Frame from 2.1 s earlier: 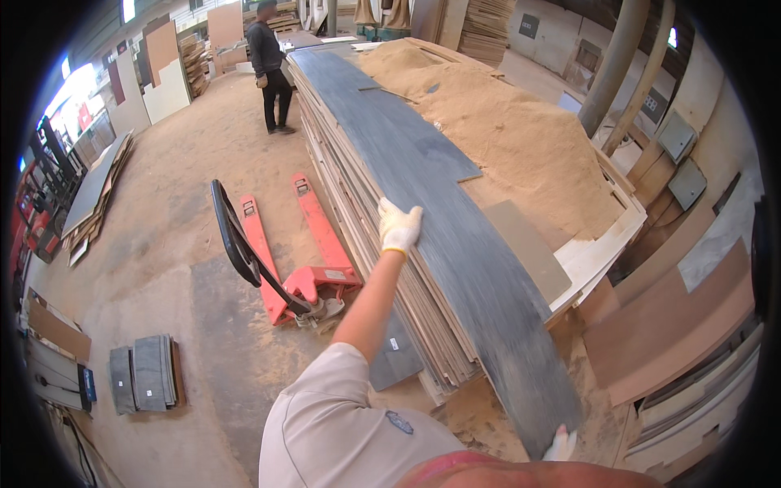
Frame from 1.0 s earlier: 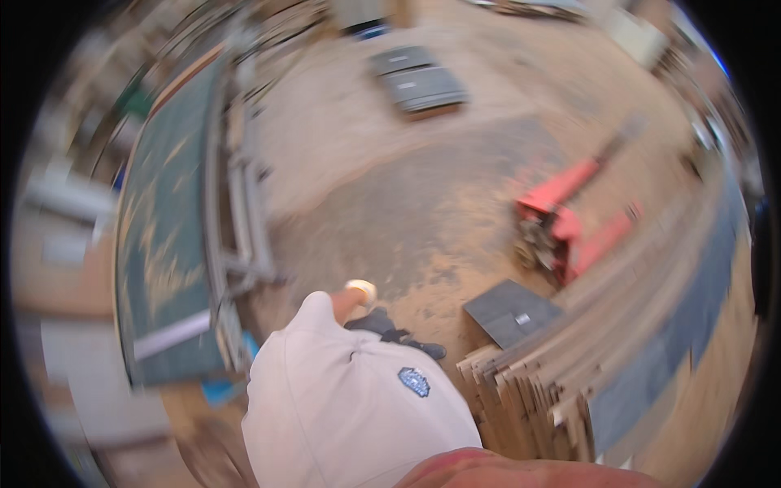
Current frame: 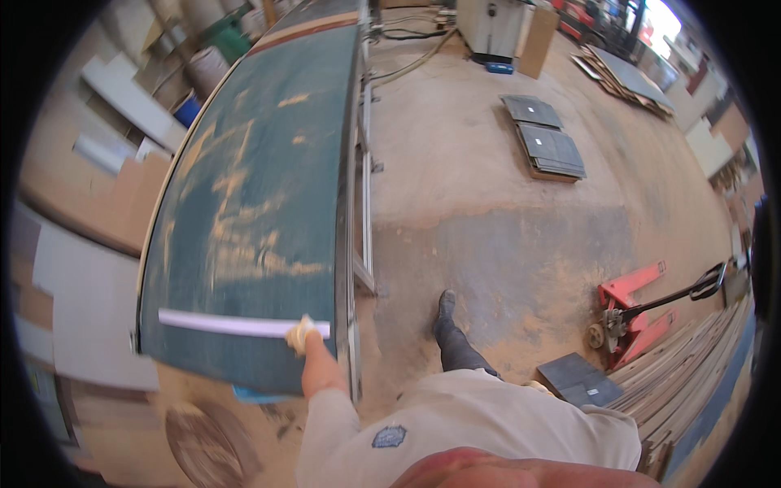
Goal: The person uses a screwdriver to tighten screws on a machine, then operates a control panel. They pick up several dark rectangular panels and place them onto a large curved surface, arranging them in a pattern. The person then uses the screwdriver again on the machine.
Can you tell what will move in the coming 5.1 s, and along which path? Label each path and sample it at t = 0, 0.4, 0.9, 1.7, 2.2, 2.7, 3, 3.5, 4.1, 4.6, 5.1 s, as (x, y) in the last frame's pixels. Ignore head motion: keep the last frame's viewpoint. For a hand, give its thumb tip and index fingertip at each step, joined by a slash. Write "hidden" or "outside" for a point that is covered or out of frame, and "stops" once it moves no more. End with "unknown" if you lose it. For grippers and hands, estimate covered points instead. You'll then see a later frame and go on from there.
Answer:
narrow white strip: (243, 326) (235, 320) (267, 184) (350, 45) (330, 39) (321, 25) stops
left hand: (307, 316)/(293, 336) (277, 320)/(286, 324) (289, 145)/(296, 147) (379, 56)/(373, 58) (364, 32)/(358, 36) (388, 42)/(385, 43) (410, 43)/(409, 47) (412, 16)/(412, 19) outside outside outside
right hand: (514, 391)/(513, 391) (505, 284)/(507, 286) (470, 156)/(470, 160) (480, 66)/(479, 68) (471, 65)/(471, 69) (468, 28)/(468, 30) outside outside outside outside outside

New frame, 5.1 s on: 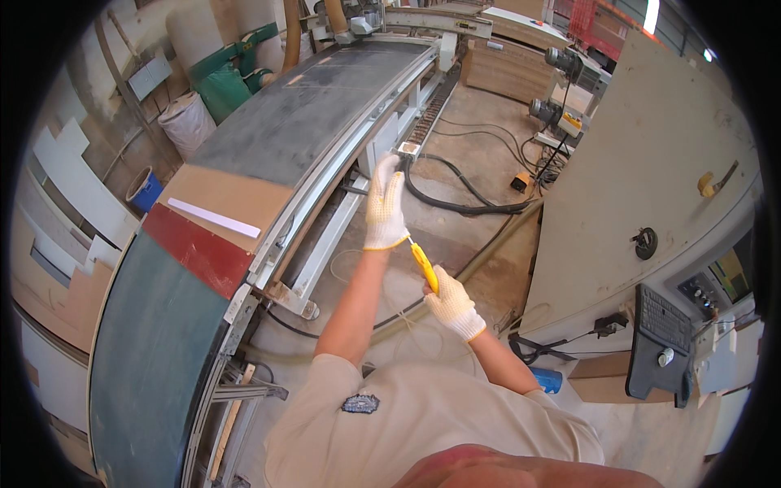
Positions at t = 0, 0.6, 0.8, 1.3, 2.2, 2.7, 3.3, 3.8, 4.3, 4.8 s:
yellow air blow gun with hose: (425, 267) (406, 289) (408, 298) (405, 306) (403, 302) (398, 313) (445, 330) (453, 332) (461, 313) (391, 321)
left hand: (395, 176)/(394, 159) (370, 208)/(368, 182) (373, 214)/(379, 194) (364, 233)/(364, 195) (359, 224)/(347, 205) (337, 227)/(351, 225) (340, 239)/(352, 240) (355, 250)/(357, 246) (391, 282)/(406, 312) (410, 305)/(448, 307)
right hand: (426, 295)/(432, 288) (411, 315)/(415, 306) (415, 323)/(414, 312) (411, 331)/(408, 318) (410, 334)/(406, 325) (408, 340)/(411, 328) (438, 346)/(443, 343) (446, 345)/(450, 344) (450, 333)/(437, 319) (392, 333)/(379, 327)

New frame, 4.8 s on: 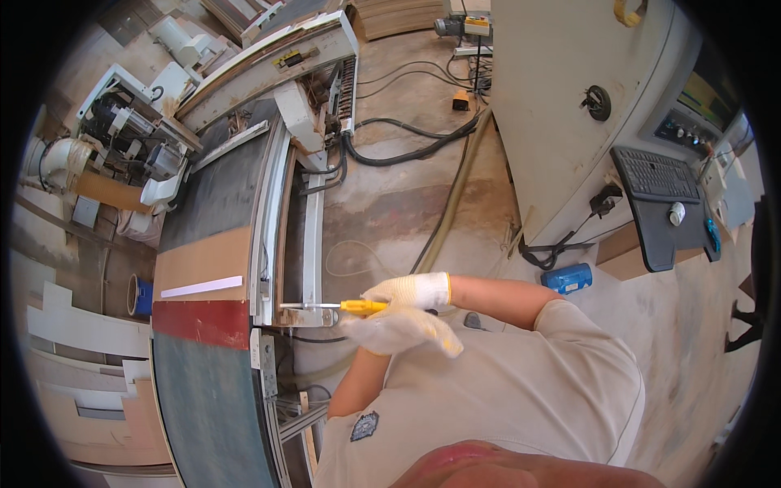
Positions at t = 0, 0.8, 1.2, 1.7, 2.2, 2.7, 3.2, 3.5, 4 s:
yellow air blow gun with hose: (364, 306) (363, 258) (355, 232) (366, 233) (376, 227) (381, 275) (337, 342) (351, 347) (383, 336)
left hand: (361, 288)/(398, 272) (375, 251)/(373, 242) (371, 220)/(369, 230) (378, 219)/(377, 225) (395, 218)/(393, 222) (396, 266)/(393, 271) (356, 339)/(338, 330) (377, 343)/(336, 335) (395, 337)/(378, 325)
right hand: (375, 315)/(363, 314) (355, 123)/(339, 122) (335, 91)/(330, 81) (341, 125)/(330, 92) (352, 100)/(330, 93) (311, 156)/(308, 150) (306, 264)/(304, 255) (324, 325)/(320, 320) (356, 322)/(345, 294)

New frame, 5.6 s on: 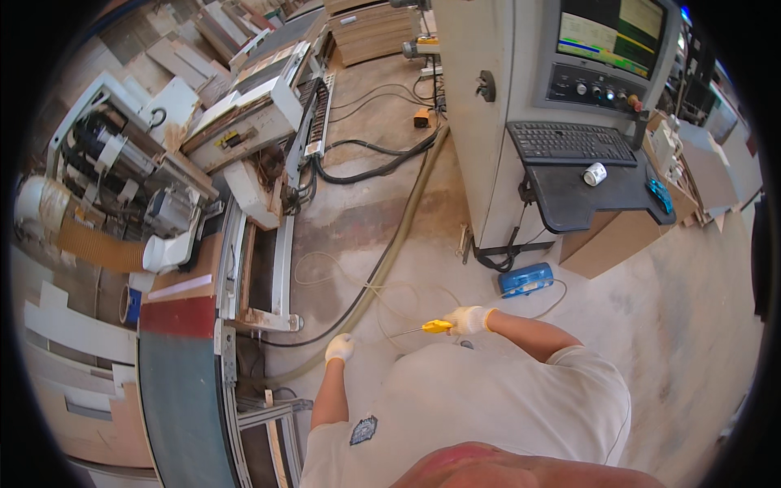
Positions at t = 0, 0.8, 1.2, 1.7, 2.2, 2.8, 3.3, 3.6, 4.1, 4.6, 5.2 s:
yellow air blow gun with hose: (438, 326) (375, 289) (393, 301) (422, 331) (489, 301) (498, 299) (490, 318) (483, 281) (455, 323) (390, 267) (300, 305)
left hand: (353, 341)/(351, 340) (378, 378)/(376, 382) (383, 392)/(383, 398) (329, 342)/(342, 339) (378, 391)/(379, 399) (376, 373)/(377, 377) (375, 378)/(375, 382) (376, 374)/(376, 378) (377, 384)/(379, 388) (368, 334)/(373, 333) (301, 293)/(313, 302)
right hand: (447, 335)/(442, 326) (388, 303)/(391, 294) (402, 313)/(403, 302) (431, 340)/(432, 335) (490, 311)/(491, 314) (495, 311)/(496, 315) (488, 329)/(491, 336) (474, 287)/(475, 295) (457, 330)/(463, 336) (392, 283)/(395, 285) (388, 351)/(378, 337)

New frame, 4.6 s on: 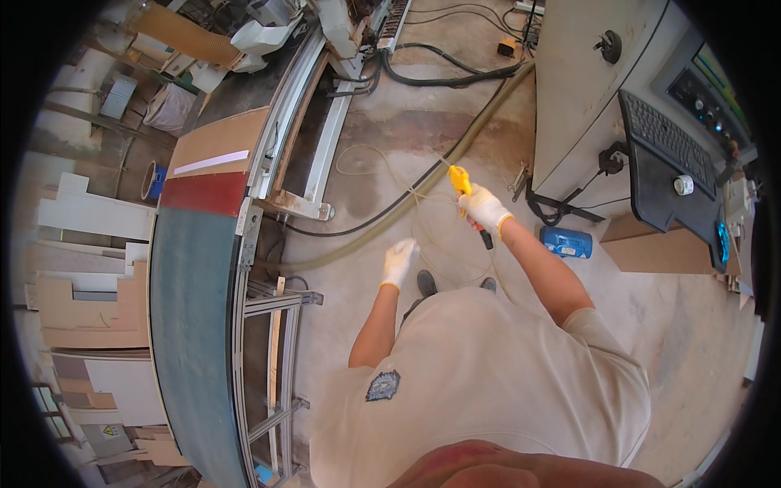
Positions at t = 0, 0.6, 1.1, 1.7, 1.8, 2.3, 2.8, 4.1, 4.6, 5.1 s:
yellow air blow gun with hose: (460, 181) (348, 196) (324, 183) (301, 182) (294, 188) (311, 185) (409, 113) hidden hidden hidden
left hand: (411, 244)/(415, 244) (353, 183)/(363, 195) (328, 169)/(334, 178) (306, 164)/(310, 175) (297, 172)/(302, 180) (312, 170)/(319, 178) (419, 102)/(418, 116) unknown
right hand: (458, 198)/(459, 201) (431, 269)/(424, 251) (522, 275)/(526, 274) (493, 240)/(489, 229) (492, 242)/(487, 228) (533, 270)/(533, 258) (534, 294)/(532, 285) (522, 358)/(516, 357) (532, 358)/(529, 355) (603, 305)/(598, 309)

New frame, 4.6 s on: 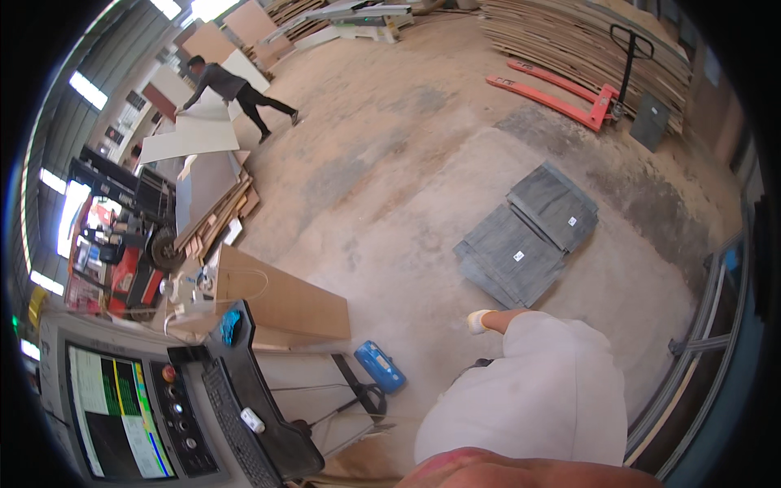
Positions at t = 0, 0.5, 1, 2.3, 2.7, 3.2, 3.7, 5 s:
roll of white printed labels: (253, 420) (253, 420) (249, 414) outside outside outside outside hidden
left hand: outside outside (572, 420)/(578, 413) outside outside outside outside unknown
right hand: (477, 330)/(477, 331) (389, 366)/(396, 364) (255, 415)/(235, 398) outside outside outside outside outside

